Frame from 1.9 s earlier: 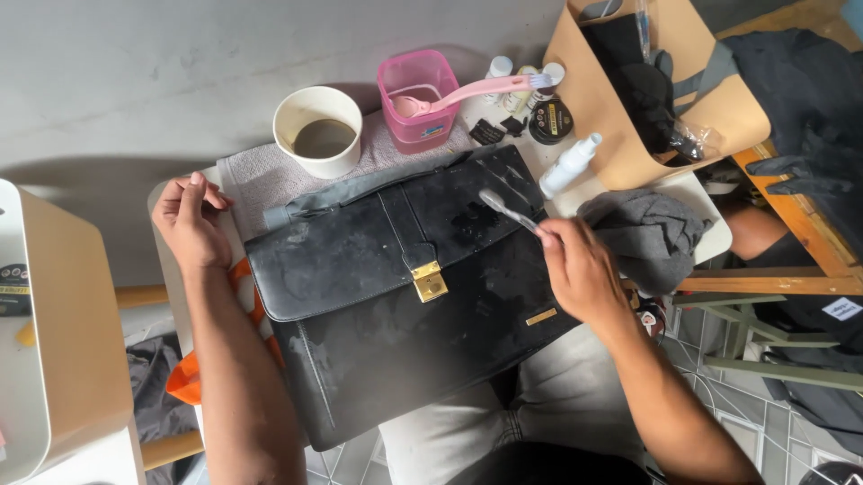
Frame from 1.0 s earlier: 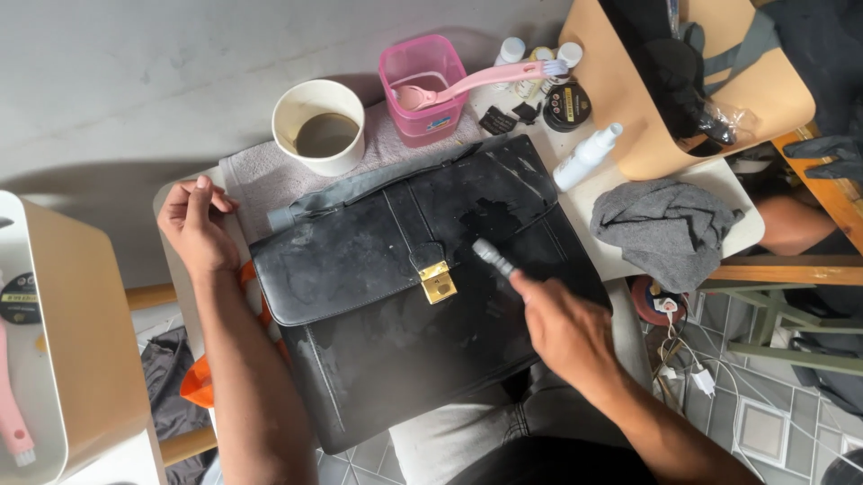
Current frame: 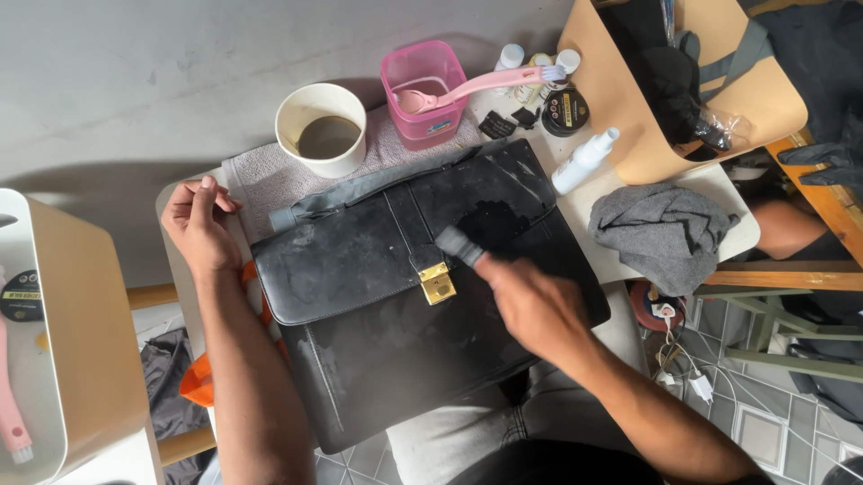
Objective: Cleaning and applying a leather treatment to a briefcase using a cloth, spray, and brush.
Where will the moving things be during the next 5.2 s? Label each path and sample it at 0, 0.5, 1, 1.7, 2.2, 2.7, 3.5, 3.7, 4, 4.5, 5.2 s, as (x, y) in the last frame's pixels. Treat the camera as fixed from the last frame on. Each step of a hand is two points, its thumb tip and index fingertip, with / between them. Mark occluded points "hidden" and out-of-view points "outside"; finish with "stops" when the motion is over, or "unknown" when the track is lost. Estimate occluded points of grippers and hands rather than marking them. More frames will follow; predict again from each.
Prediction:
clear-handled white toothbrush: (479, 260) (465, 248) (452, 244) (455, 208) (437, 208) (422, 218) (433, 272) (429, 282) (450, 273) (475, 257) (429, 252)
right hand: (508, 278)/(489, 257) (492, 266)/(473, 244) (484, 255)/(463, 235) (468, 239)/(450, 220) (452, 236)/(435, 216) (445, 240)/(423, 221) (465, 275)/(439, 257) (463, 289)/(436, 271) (482, 285)/(457, 266) (487, 288)/(466, 268) (445, 285)/(421, 264)

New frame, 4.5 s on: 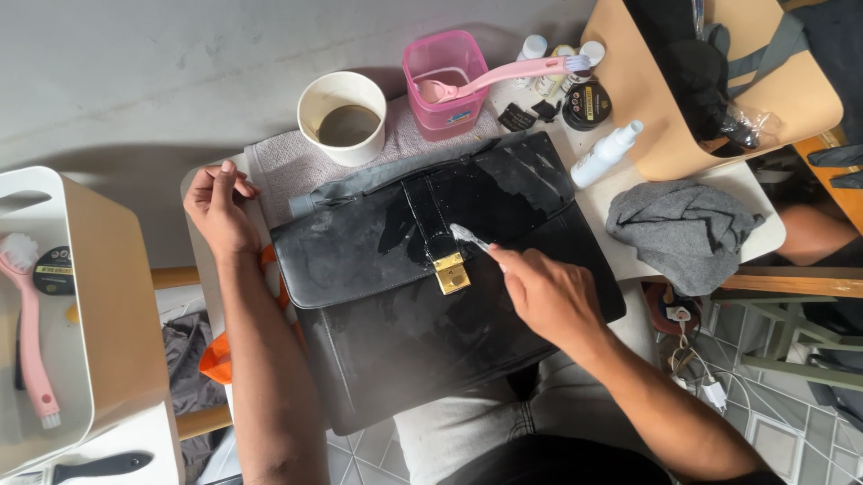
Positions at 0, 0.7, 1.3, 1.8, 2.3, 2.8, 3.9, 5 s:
clear-handled white toothbrush: (489, 249) (443, 243) (417, 275) (408, 264) (483, 250) stops
white spray bottle: (605, 155) (605, 155) (605, 155) (605, 155) (605, 155) (734, 195) (580, 189) (508, 196)
right hand: (500, 281)/(480, 260) (458, 277)/(435, 255) (445, 287)/(420, 272) (437, 283)/(406, 265) (585, 212)/(602, 216) (577, 207)/(617, 155) (581, 208)/(567, 148) (521, 219)/(519, 150)

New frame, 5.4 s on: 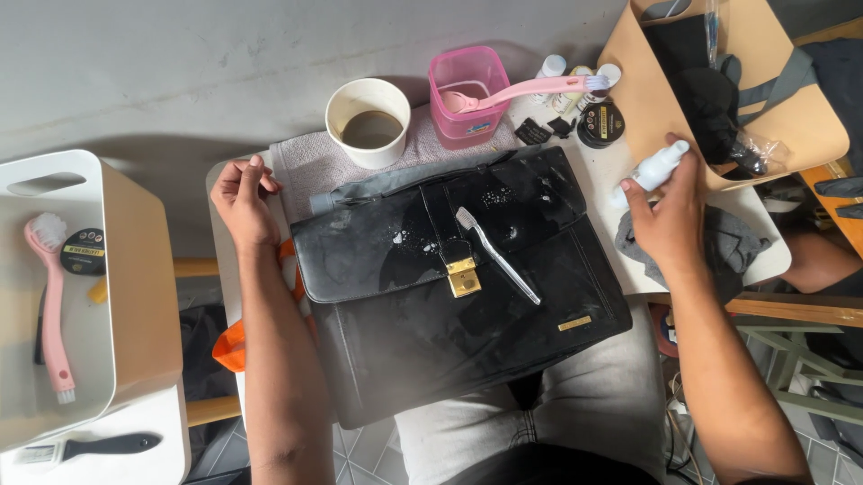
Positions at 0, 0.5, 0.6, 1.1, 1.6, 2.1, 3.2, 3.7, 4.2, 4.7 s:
clear-handled white toothbrush: (498, 256) (498, 256) (498, 256) (498, 256) (539, 249) (536, 267) (580, 233) (602, 242) (587, 226) (572, 207)
right hand: (626, 185)/(675, 136) (634, 225)/(737, 193) (636, 230)/(711, 223) (524, 280)/(530, 255) (560, 268)/(559, 257) (563, 288)/(550, 266) (585, 273)/(578, 249) (608, 283)/(597, 256) (587, 266)/(578, 239) (569, 244)/(561, 219)

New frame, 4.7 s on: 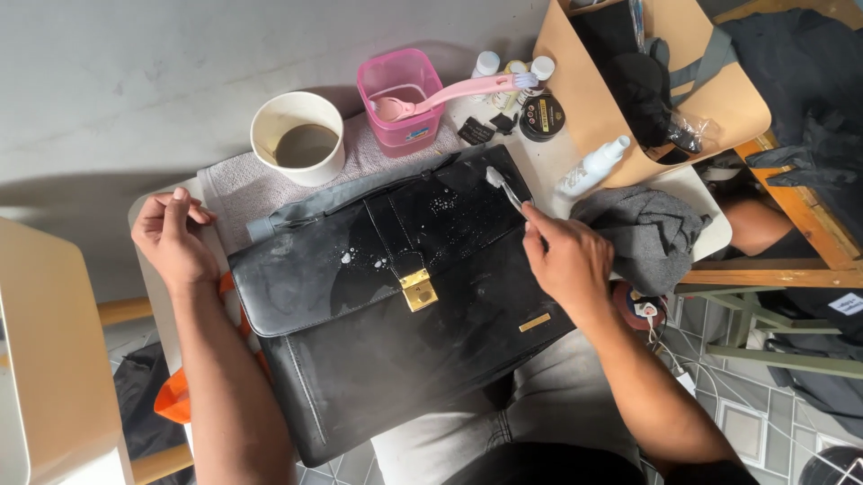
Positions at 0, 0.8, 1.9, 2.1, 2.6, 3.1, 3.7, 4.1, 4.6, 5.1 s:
clear-handled white toothbrush: (519, 206) (477, 198) (440, 209) (429, 228) (459, 239) (442, 240) (504, 214) (482, 222) (503, 181) (501, 185)
right hand: (521, 243)/(510, 220) (478, 235)/(471, 208) (455, 238)/(443, 212) (452, 246)/(440, 217) (483, 259)/(465, 232) (465, 259)/(450, 231) (508, 252)/(496, 229) (499, 249)/(486, 226) (507, 214)/(498, 190) (512, 212)/(500, 188)

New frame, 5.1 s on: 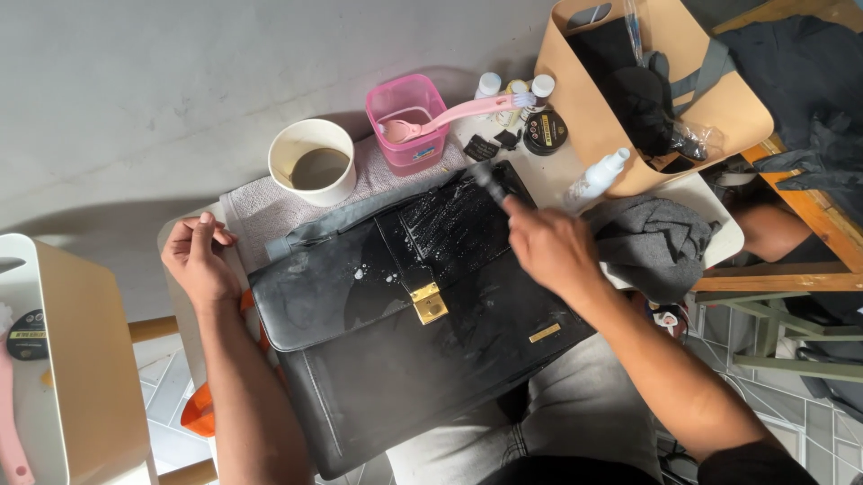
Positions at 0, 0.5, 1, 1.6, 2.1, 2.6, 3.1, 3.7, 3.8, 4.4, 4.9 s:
clear-handled white toothbrush: (504, 199) (539, 202) (533, 246) (562, 230) (524, 188) (526, 187) (508, 235) (446, 271) (473, 237) (426, 244) (403, 253)
right hand: (516, 225)/(504, 202) (542, 230)/(533, 208) (548, 264)/(535, 240) (575, 262)/(561, 238) (538, 214)/(528, 190) (542, 211)/(531, 190) (531, 255)/(513, 235) (478, 288)/(460, 266) (479, 271)/(464, 248) (440, 288)/(423, 262) (416, 286)/(397, 267)

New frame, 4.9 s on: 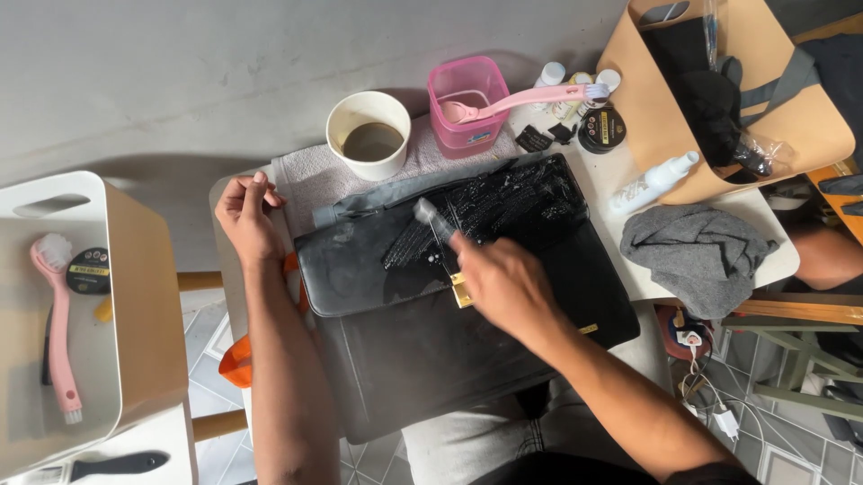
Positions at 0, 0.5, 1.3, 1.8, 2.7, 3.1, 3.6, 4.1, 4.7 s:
clear-handled white toothbrush: (450, 236) (410, 296) (469, 296) (477, 292) (448, 290) (420, 320) (408, 322) (398, 322) (396, 296)
right hand: (459, 270)/(443, 248) (442, 302)/(425, 287) (497, 317)/(473, 299) (498, 323)/(476, 304) (464, 324)/(442, 303) (451, 334)/(428, 316) (438, 336)/(415, 315) (428, 335)/(405, 315) (416, 333)/(390, 310)

